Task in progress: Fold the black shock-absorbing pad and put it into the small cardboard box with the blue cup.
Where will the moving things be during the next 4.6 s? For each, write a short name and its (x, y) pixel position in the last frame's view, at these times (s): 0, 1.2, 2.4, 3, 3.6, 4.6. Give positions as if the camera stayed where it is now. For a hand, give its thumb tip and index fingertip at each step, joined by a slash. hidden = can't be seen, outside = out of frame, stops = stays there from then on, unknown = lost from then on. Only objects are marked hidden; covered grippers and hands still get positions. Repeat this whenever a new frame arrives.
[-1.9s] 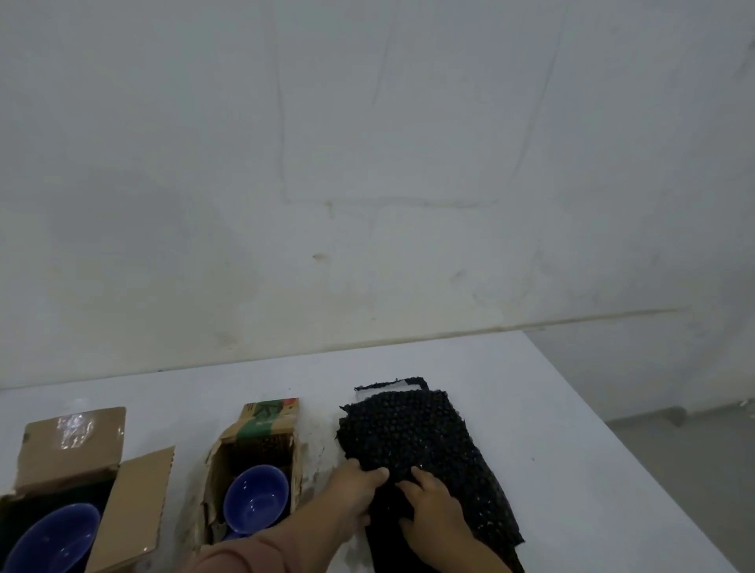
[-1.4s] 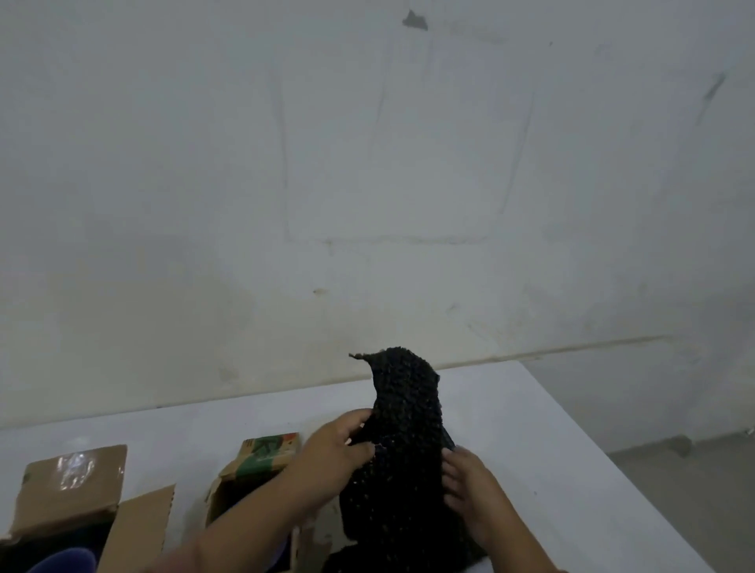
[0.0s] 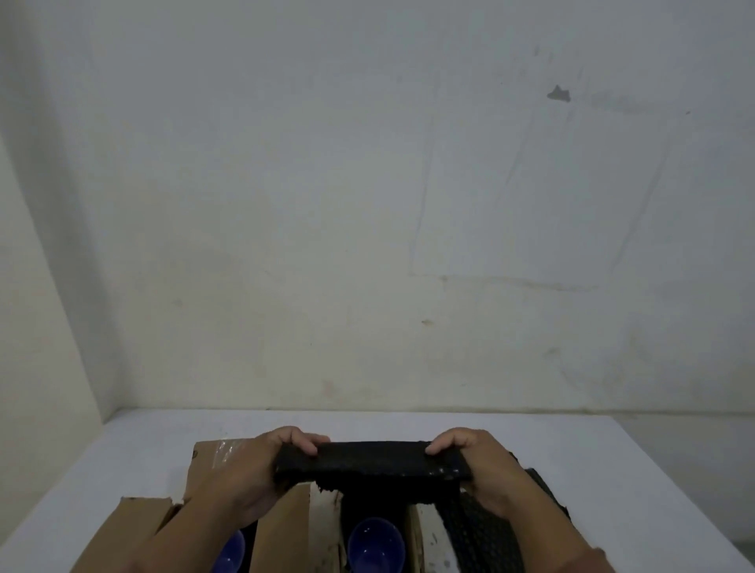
black shock-absorbing pad: (373, 466) (388, 463) (380, 509) (375, 517) (377, 513) (377, 509)
left hand: (303, 454)/(313, 455) (377, 460)/(383, 450) (350, 493)/(370, 470) (357, 520)/(367, 497) (348, 508)/(365, 489) (346, 512)/(355, 506)
right hand: (440, 453)/(425, 458) (390, 465)/(381, 446) (409, 492)/(395, 477) (386, 506)/(375, 485) (391, 518)/(388, 497) (402, 509)/(395, 504)

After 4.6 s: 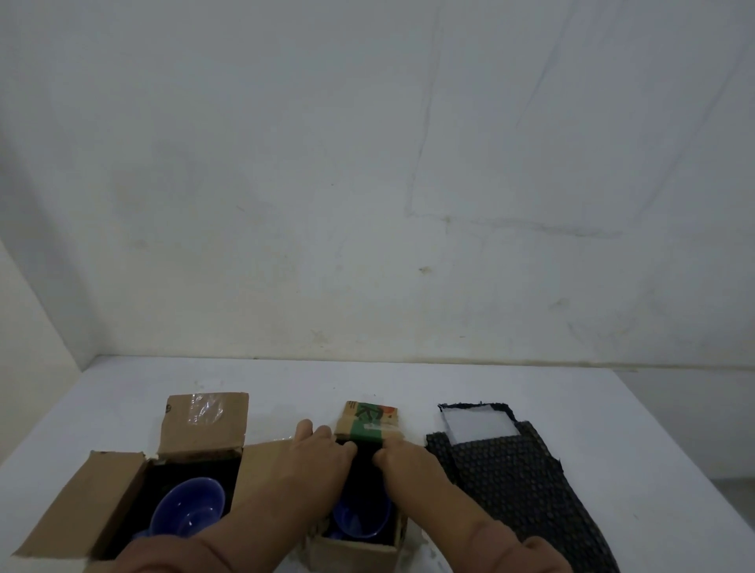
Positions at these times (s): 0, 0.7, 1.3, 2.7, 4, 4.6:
black shock-absorbing pad: (519, 499) (519, 499) (529, 500) (373, 479) (364, 479) (358, 514)
left hand: (331, 467)/(341, 461) (334, 473)/(345, 457) (500, 531)/(494, 529) (300, 387)/(319, 438) (335, 475)/(341, 442) (341, 508)/(346, 486)
right hand: (390, 464)/(383, 458) (410, 452)/(395, 445) (516, 524)/(511, 516) (426, 432)/(412, 443) (383, 478)/(375, 416) (385, 500)/(373, 491)

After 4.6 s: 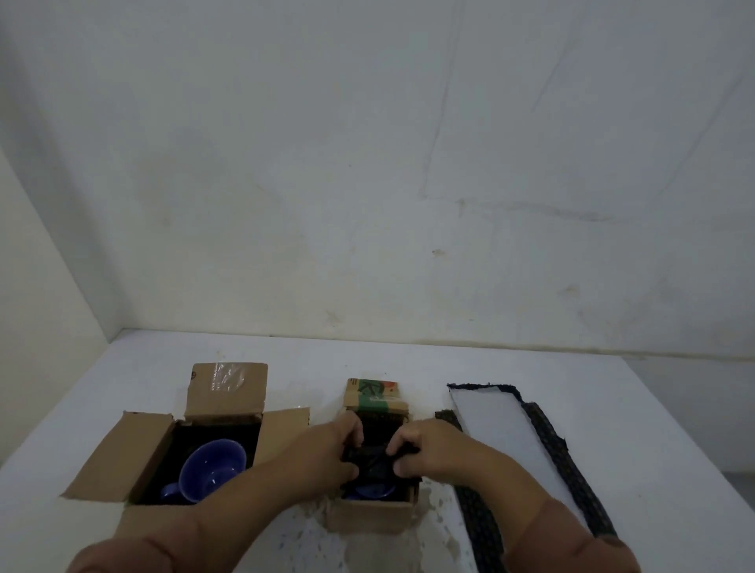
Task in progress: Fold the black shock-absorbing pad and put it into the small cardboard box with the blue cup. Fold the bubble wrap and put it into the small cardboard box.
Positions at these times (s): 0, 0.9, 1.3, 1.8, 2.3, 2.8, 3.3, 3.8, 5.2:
black shock-absorbing pad: (374, 467) (378, 499) (375, 500) hidden hidden hidden hidden hidden hidden
clear bubble wrap sheet: (513, 455) (513, 455) (513, 455) (513, 455) (513, 455) (541, 495) (552, 499) (556, 504) (396, 426)
left hand: (355, 469)/(360, 448) (352, 493)/(351, 495) (348, 490)/(350, 494) (373, 462)/(378, 466) (494, 506)/(506, 508) (493, 497)/(487, 482) (511, 498)/(512, 489) (501, 428)/(494, 399) (351, 368)/(374, 395)
right hand: (397, 462)/(385, 455) (404, 482)/(388, 489) (401, 475)/(393, 481) (444, 440)/(426, 444) (532, 521)/(515, 498) (528, 522)/(507, 486) (528, 515)/(512, 491) (543, 457)/(552, 420) (441, 400)/(423, 400)

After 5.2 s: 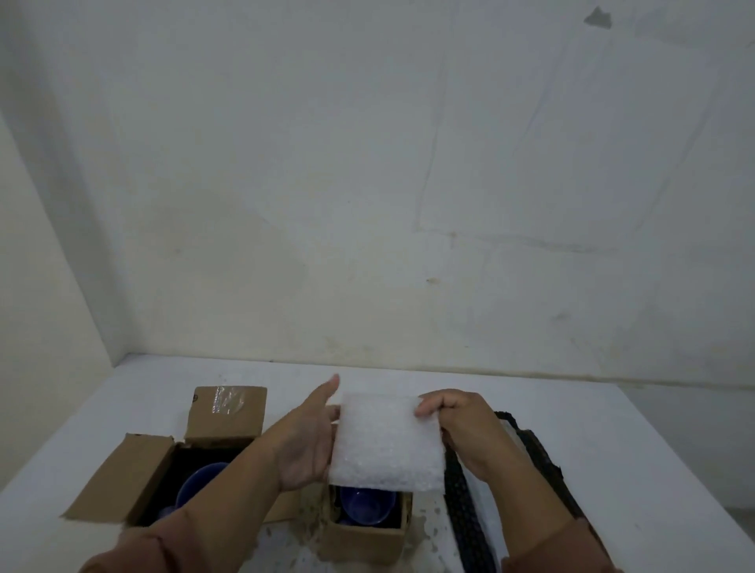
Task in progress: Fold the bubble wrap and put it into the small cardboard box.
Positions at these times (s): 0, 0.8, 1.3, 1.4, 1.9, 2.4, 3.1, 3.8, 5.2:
clear bubble wrap sheet: (387, 443) (364, 478) (364, 479) (365, 480) (371, 482) (367, 486) (373, 488) stops
clear bubble wrap sheet: (486, 506) (486, 506) (486, 506) (486, 506) (486, 506) (486, 506) (486, 506) (511, 516) (411, 427)
left hand: (347, 391)/(369, 418) (350, 453)/(347, 403) (348, 500)/(351, 456) (343, 501)/(350, 453) (349, 491)/(365, 440) (342, 490)/(359, 449) (462, 508)/(474, 505) (470, 445)/(483, 454) (379, 407)/(394, 388)
right hand: (434, 423)/(415, 421) (402, 473)/(385, 465) (389, 482)/(382, 451) (390, 498)/(381, 450) (395, 500)/(374, 446) (392, 506)/(366, 446) (487, 532)/(498, 534) (511, 464)/(512, 449) (436, 420)/(428, 406)

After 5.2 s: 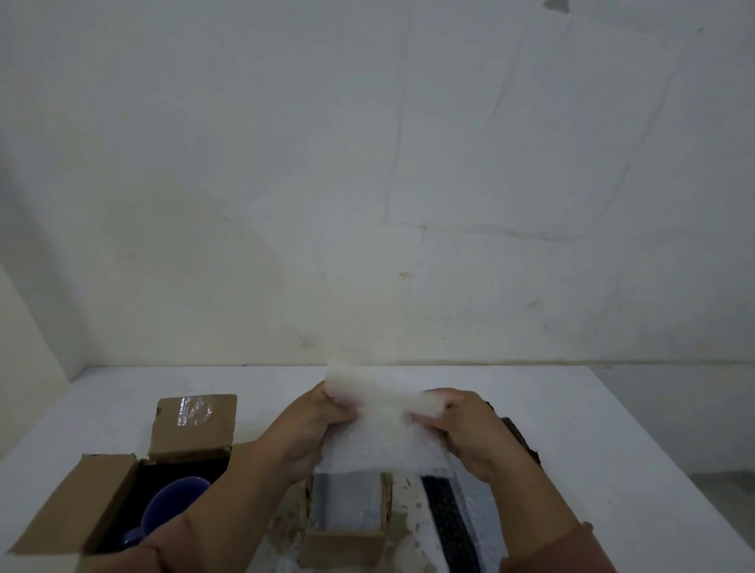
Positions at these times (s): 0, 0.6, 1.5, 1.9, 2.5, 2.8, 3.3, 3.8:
clear bubble wrap sheet: (383, 428) (365, 453) (347, 479) (362, 467) (350, 479) (349, 480) stops
left hand: (353, 408)/(368, 388) (325, 464)/(351, 422) (329, 441)/(322, 417) (340, 446)/(335, 416) (325, 450)/(333, 426) (322, 474)/(323, 459) (317, 492)/(325, 450) (324, 505)/(329, 452)
right hand: (411, 417)/(402, 404) (399, 436)/(392, 426) (371, 471)/(368, 445) (377, 440)/(371, 432) (366, 453)/(382, 448) (380, 456)/(377, 434) (375, 498)/(370, 452) (371, 490)/(370, 444)

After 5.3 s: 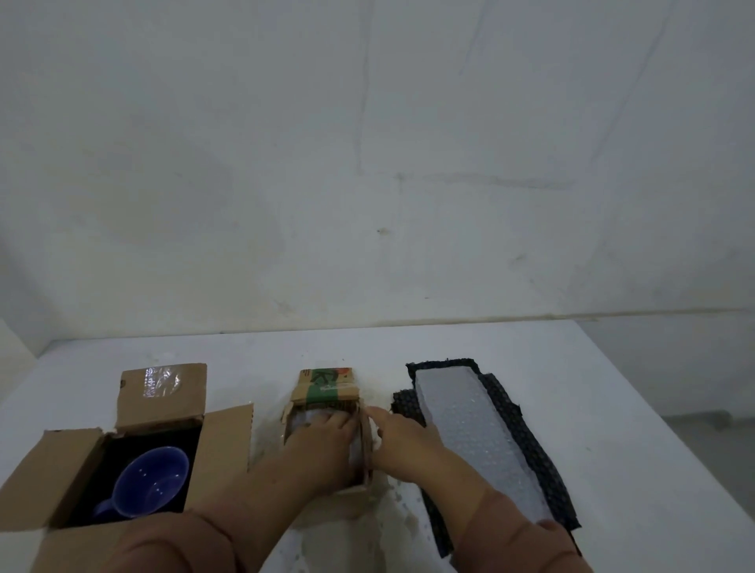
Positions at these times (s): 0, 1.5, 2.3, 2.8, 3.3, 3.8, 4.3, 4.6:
clear bubble wrap sheet: (330, 439) (321, 466) (321, 466) (321, 466) (321, 466) (321, 466) hidden hidden
clear bubble wrap sheet: (479, 443) (492, 472) (415, 352) (348, 365) (350, 449) (323, 417) (323, 442) (322, 448)
left hand: (357, 465)/(356, 409) (473, 463)/(473, 463) (387, 337)/(376, 315) (330, 354)/(335, 333) (303, 353)/(331, 370) (308, 414)/(311, 410) (310, 421)/(286, 398) (312, 431)/(307, 406)
right hand: (354, 449)/(362, 401) (498, 452)/(486, 440) (447, 328)/(446, 328) (368, 362)/(370, 332) (374, 375)/(364, 386) (346, 403)/(348, 379) (357, 423)/(359, 377) (353, 422)/(350, 376)

